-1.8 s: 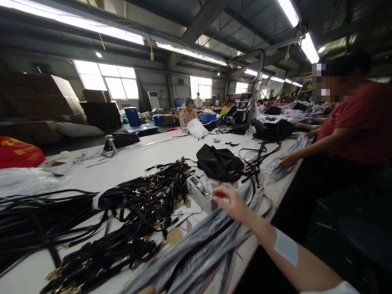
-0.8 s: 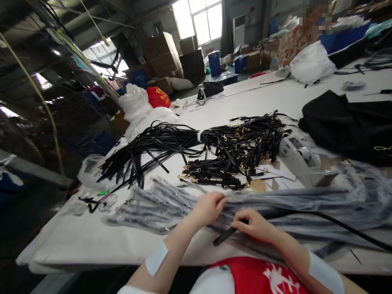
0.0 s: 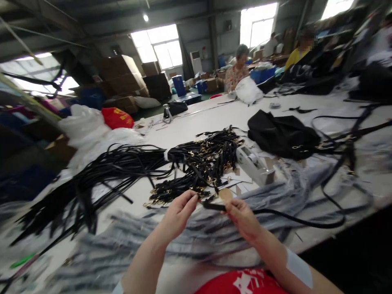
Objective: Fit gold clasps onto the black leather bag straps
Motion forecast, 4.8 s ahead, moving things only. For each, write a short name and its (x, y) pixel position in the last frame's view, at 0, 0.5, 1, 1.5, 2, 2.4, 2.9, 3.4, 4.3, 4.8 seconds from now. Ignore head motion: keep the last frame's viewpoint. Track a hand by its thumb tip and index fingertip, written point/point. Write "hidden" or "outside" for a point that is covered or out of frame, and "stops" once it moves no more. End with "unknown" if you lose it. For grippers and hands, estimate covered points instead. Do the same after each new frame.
long black leather strap: (318, 225) (290, 223) (293, 233) (305, 236) (303, 240) (305, 238) (308, 214) (308, 211) (309, 211) (311, 212)
short black strap with gold clasp: (197, 197) (198, 216) (193, 224) (202, 229) (191, 236) (203, 222) (217, 214) (219, 212) (226, 214) (220, 215)
left hand: (199, 197)/(198, 205) (197, 200)/(202, 205) (196, 201)/(202, 198) (212, 206)/(217, 211) (197, 201)/(200, 211) (222, 216)/(218, 223) (223, 214)/(225, 220) (228, 212)/(227, 217) (235, 220)/(231, 218) (234, 220)/(229, 216)
right hand: (224, 207)/(222, 216) (226, 203)/(226, 213) (226, 204)/(225, 213) (224, 205)/(224, 212) (224, 205)/(225, 212) (218, 212)/(210, 202) (268, 188)/(248, 189) unknown

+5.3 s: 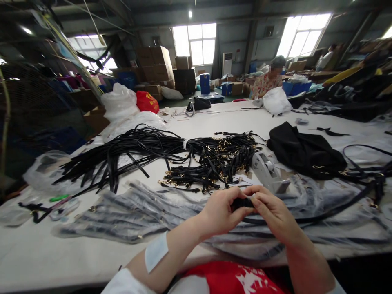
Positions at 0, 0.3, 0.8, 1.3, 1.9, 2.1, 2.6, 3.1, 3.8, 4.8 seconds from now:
long black leather strap: (328, 215) (328, 213) (324, 215) (320, 216) (314, 216) (316, 214) (298, 220) (309, 221) (306, 219) (312, 218)
short black strap with gold clasp: (238, 203) (236, 203) (234, 201) (229, 198) (226, 204) (215, 207) (204, 200) (221, 205) (226, 204) (231, 200)
left hand: (250, 210)/(245, 204) (252, 210)/(243, 205) (240, 195)/(247, 202) (230, 186)/(239, 187) (240, 216)/(241, 211) (226, 224)/(228, 207) (217, 209)/(214, 208) (235, 213)/(228, 211) (241, 213)/(246, 206) (250, 209)/(247, 203)
right hand: (255, 199)/(250, 208) (253, 199)/(250, 207) (240, 206)/(236, 194) (237, 204)/(236, 201) (234, 214)/(229, 210) (245, 198)/(238, 205) (233, 200)/(243, 215) (237, 203)/(252, 217) (239, 200)/(246, 218) (248, 200)/(254, 217)

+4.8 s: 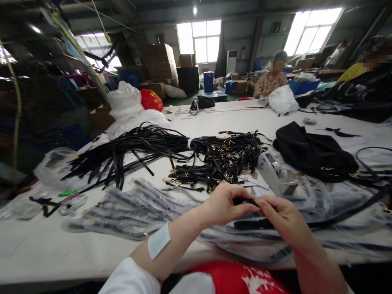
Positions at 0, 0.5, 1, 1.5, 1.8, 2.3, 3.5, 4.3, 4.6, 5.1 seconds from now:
long black leather strap: (328, 223) (325, 227) (293, 222) (305, 221) (283, 219) (290, 212) (268, 217) (293, 206) (237, 213) (237, 213)
short black strap with gold clasp: (240, 201) (235, 200) (236, 200) (188, 192) (185, 208) (174, 201) (155, 197) stops
long black leather strap: hidden hidden hidden hidden hidden hidden (305, 219) (305, 219) (304, 228) (281, 223)
left hand: (260, 211)/(256, 205) (254, 209)/(249, 200) (253, 209)/(250, 200) (191, 193)/(189, 192) (189, 209)/(187, 213) (179, 196)/(171, 203) (222, 207)/(227, 198) (212, 212)/(202, 223) (240, 218)/(234, 224) (209, 220)/(203, 227)
right hand: (258, 201)/(263, 218) (256, 205)/(258, 217) (245, 202)/(247, 213) (238, 206)/(238, 210) (231, 208)/(232, 210) (232, 207)/(230, 208) (234, 210)/(240, 221) unknown

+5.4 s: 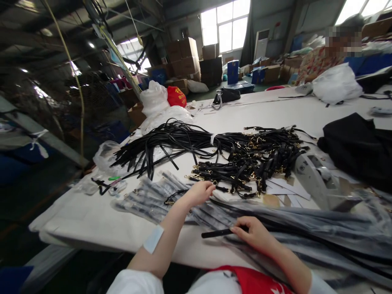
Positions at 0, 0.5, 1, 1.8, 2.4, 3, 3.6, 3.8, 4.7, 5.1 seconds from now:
long black leather strap: (318, 261) (330, 256) (370, 264) (378, 274) (391, 284) (381, 278) (358, 260) (355, 257) outside outside
short black strap with gold clasp: (246, 195) (247, 195) (246, 191) (250, 192) (245, 189) (246, 192) (245, 191) (245, 191) (267, 212) (270, 215)
left hand: (217, 188)/(217, 196) (245, 192)/(245, 189) (243, 186)/(245, 182) (257, 183)/(255, 180) (248, 186)/(255, 173) (246, 187)/(258, 174) (246, 179)/(255, 179) (253, 184)/(257, 181) (278, 221)/(288, 218) (276, 218)/(287, 218)
right hand: (231, 227)/(235, 236) (233, 226)/(236, 235) (266, 211)/(265, 223) (287, 204)/(284, 214) (287, 206)/(284, 217) (278, 205)/(273, 212) (268, 203)/(263, 211) (266, 202)/(261, 209) (330, 217)/(296, 207) (321, 211)/(294, 210)

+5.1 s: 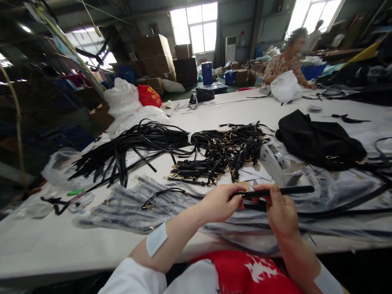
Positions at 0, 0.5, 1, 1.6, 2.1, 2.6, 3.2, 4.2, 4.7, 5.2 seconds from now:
long black leather strap: (328, 213) (327, 214) (331, 214) (334, 216) (338, 211) (332, 213) (353, 206) (334, 210) (390, 220) (371, 219)
short black strap with gold clasp: (236, 196) (236, 195) (238, 195) (243, 197) (241, 196) (237, 196) (237, 188) (222, 179) (228, 186) (233, 197)
left hand: (242, 198)/(250, 197) (242, 198)/(249, 196) (240, 199)/(250, 197) (247, 199)/(259, 198) (251, 203)/(249, 197) (256, 206)/(253, 197) (257, 197)/(251, 189) (226, 164)/(237, 174) unknown
right hand: (272, 186)/(256, 189) (271, 187)/(258, 189) (255, 200)/(250, 197) (261, 202)/(258, 198) (309, 197)/(284, 178) (258, 196)/(257, 210) (266, 188)/(262, 198) (255, 197)/(259, 197) (253, 205)/(259, 198) (261, 197)/(246, 199)

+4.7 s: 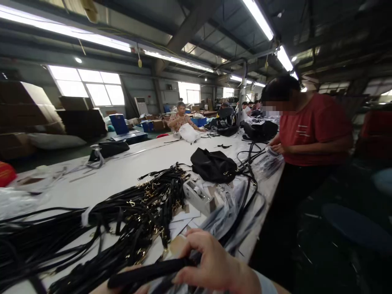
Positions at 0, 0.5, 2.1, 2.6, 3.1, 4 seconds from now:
long black leather strap: (243, 216) (235, 226) (246, 218) (245, 216) (238, 224) (210, 254)
short black strap with gold clasp: (135, 286) outside (170, 272) (144, 291) outside outside
right hand: (172, 285)/(178, 265) (172, 269)/(162, 283) (177, 271)/(181, 274) (179, 281)/(179, 281) outside/(179, 290) (198, 275)/(187, 269)

